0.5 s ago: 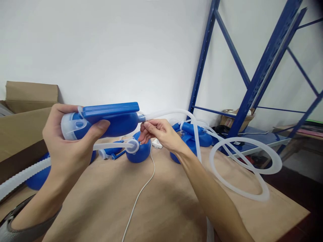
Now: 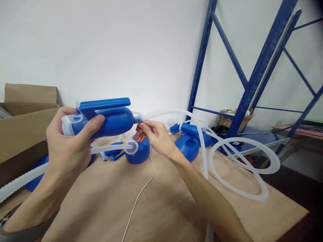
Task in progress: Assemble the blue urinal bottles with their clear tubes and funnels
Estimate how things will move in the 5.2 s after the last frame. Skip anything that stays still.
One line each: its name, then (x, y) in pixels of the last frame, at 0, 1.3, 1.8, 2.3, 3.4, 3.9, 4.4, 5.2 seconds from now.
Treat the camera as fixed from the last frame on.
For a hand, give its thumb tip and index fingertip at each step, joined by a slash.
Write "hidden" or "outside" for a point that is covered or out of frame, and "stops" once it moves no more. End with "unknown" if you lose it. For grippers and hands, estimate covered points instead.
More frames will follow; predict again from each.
blue funnel with handle: (101, 121) (101, 119) (107, 125) (107, 132) (112, 126) (150, 96) (140, 110) (115, 136)
clear corrugated tube: (195, 121) (190, 120) (191, 124) (183, 128) (188, 128) (200, 129) (201, 130) (187, 140)
right hand: (135, 122)/(135, 132) (142, 122)/(145, 121) (144, 129)/(142, 127) (141, 137)/(145, 141) (141, 132)/(139, 126) (164, 111)/(164, 107) (151, 121)/(155, 118) (138, 147)/(129, 143)

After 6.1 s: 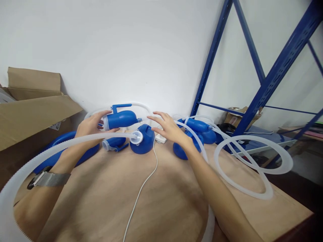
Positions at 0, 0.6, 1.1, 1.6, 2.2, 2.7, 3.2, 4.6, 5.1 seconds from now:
blue funnel with handle: (121, 119) (91, 116) (105, 123) (118, 130) (106, 132) stops
blue urinal bottle: (142, 140) (142, 140) (142, 140) (142, 140) (142, 139) (143, 137) (137, 130) (144, 132) (144, 132)
clear corrugated tube: (194, 134) (144, 188) (144, 177) (118, 149) (131, 171) (127, 161) (106, 149) (76, 117) (76, 117)
blue urinal bottle: (187, 145) (187, 145) (187, 145) (187, 145) (187, 145) (187, 145) (187, 145) (175, 163) (165, 192)
blue funnel with handle: (197, 125) (197, 125) (197, 125) (197, 125) (197, 125) (197, 125) (197, 125) (179, 131) (160, 146)
clear corrugated tube: (250, 160) (250, 160) (250, 160) (250, 160) (250, 160) (250, 160) (250, 160) (237, 144) (232, 152)
clear plastic lid with loop: hidden hidden hidden hidden hidden hidden hidden (164, 131) (141, 145)
white rim ring: hidden hidden hidden hidden hidden hidden hidden (166, 130) (144, 145)
left hand: (118, 126)/(111, 112) (85, 110)/(80, 122) unknown
right hand: (152, 127)/(147, 118) (175, 142)/(167, 125) (155, 145)/(148, 131) (150, 121)/(149, 115) (143, 139)/(142, 127) (135, 144)/(142, 125) (127, 134)/(139, 118) (173, 137)/(177, 125) (145, 158)/(146, 139)

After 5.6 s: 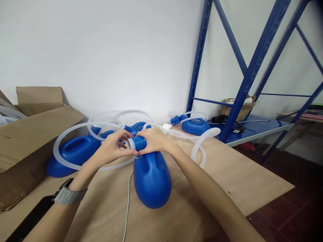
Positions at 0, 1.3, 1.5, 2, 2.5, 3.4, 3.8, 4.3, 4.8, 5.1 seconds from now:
blue funnel with handle: (143, 142) (143, 140) (144, 140) (142, 142) (142, 144) (145, 142) (143, 144) (144, 142) (114, 137) (113, 134)
clear corrugated tube: (201, 141) (201, 141) (201, 141) (201, 141) (201, 141) (211, 134) (211, 133) (207, 139) (189, 134) (192, 138)
clear plastic lid with loop: (130, 144) (112, 169) (112, 168) (113, 165) (113, 162) stops
left hand: (139, 151)/(133, 139) (120, 166)/(117, 167) (124, 151)/(118, 154) (139, 151)/(131, 152) (132, 151)/(119, 156) (130, 142)/(129, 138) (135, 142)/(140, 141) (133, 143)/(139, 143) (100, 138)/(106, 138) (100, 133)/(107, 131)
right hand: (135, 155)/(137, 139) (135, 150)/(141, 136) (135, 152)/(141, 138) (134, 153)/(140, 138) (134, 154)/(140, 141) (160, 142)/(158, 137) (158, 140)/(156, 138) (138, 190)/(138, 183) (133, 154)/(130, 148) (138, 131)/(136, 127)

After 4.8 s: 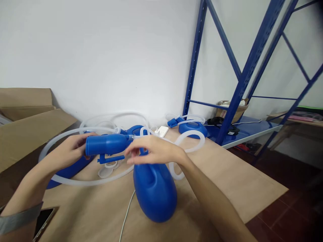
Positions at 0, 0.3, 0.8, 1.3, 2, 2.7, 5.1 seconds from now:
blue funnel with handle: (107, 145) (107, 144) (116, 142) (114, 143) (115, 142) (86, 132) (115, 176)
clear corrugated tube: (188, 143) (190, 145) (190, 144) (193, 146) (195, 143) (198, 145) (187, 147)
left hand: (92, 145)/(100, 145) (93, 141)/(101, 138) (95, 138)/(106, 137) (94, 137)/(104, 133) (121, 139)/(107, 128) (89, 137)/(75, 125) outside
right hand: (128, 163)/(125, 156) (134, 138)/(132, 133) (141, 129)/(138, 129) (138, 137)/(128, 125) (133, 138)/(140, 137) (147, 132)/(160, 140) (144, 145)/(146, 147)

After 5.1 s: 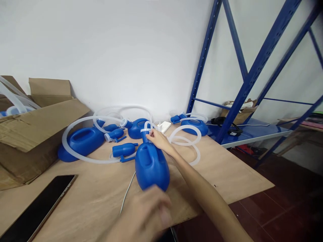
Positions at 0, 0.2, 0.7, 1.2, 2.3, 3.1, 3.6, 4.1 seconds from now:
blue urinal bottle: (152, 166) (152, 166) (153, 168) (153, 169) (152, 173) (155, 175) (160, 177) (165, 178)
clear corrugated tube: (185, 139) (186, 138) (187, 138) (187, 138) (183, 138) (177, 133) (176, 133) (176, 144)
left hand: (173, 229)/(180, 232) (149, 138)/(145, 141) (150, 136)/(147, 138) (152, 135)/(148, 138) (148, 131)/(145, 130) (147, 130)/(146, 130) (150, 133)/(143, 138) (153, 136)/(143, 143)
right hand: (147, 135)/(148, 137) (144, 133)/(149, 138) (144, 133)/(148, 138) (143, 132)/(151, 138) (140, 146)/(146, 131) (141, 150)/(143, 139) unknown

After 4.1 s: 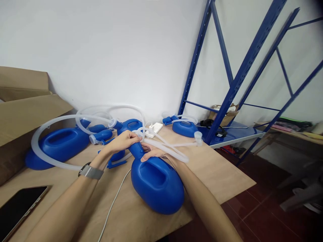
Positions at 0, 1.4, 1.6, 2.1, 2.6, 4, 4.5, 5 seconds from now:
blue urinal bottle: (157, 183) (168, 161) (168, 161) (168, 161) (168, 161) (168, 161) (164, 159) (161, 162)
blue funnel with handle: (117, 156) (113, 157) (113, 158) (115, 161) (112, 172) (116, 174) stops
clear corrugated tube: (169, 146) (174, 161) stops
clear plastic lid with loop: hidden hidden hidden hidden (104, 154) (94, 154) (96, 149) (132, 147)
white rim ring: hidden (100, 157) (99, 159) (101, 163) (98, 178) (100, 183) stops
left hand: (145, 139)/(134, 146) (103, 147)/(100, 155) (103, 147)/(102, 150) (100, 148)/(111, 143) (103, 154)/(100, 153) (98, 154)/(96, 154) (103, 145)/(97, 150) (134, 149)/(135, 139)
right hand: (140, 161)/(134, 149) (110, 164)/(118, 146) (109, 166)/(117, 148) (112, 159)/(116, 151) (109, 169)/(112, 159) (170, 151)/(163, 142) (162, 151)/(158, 142) unknown

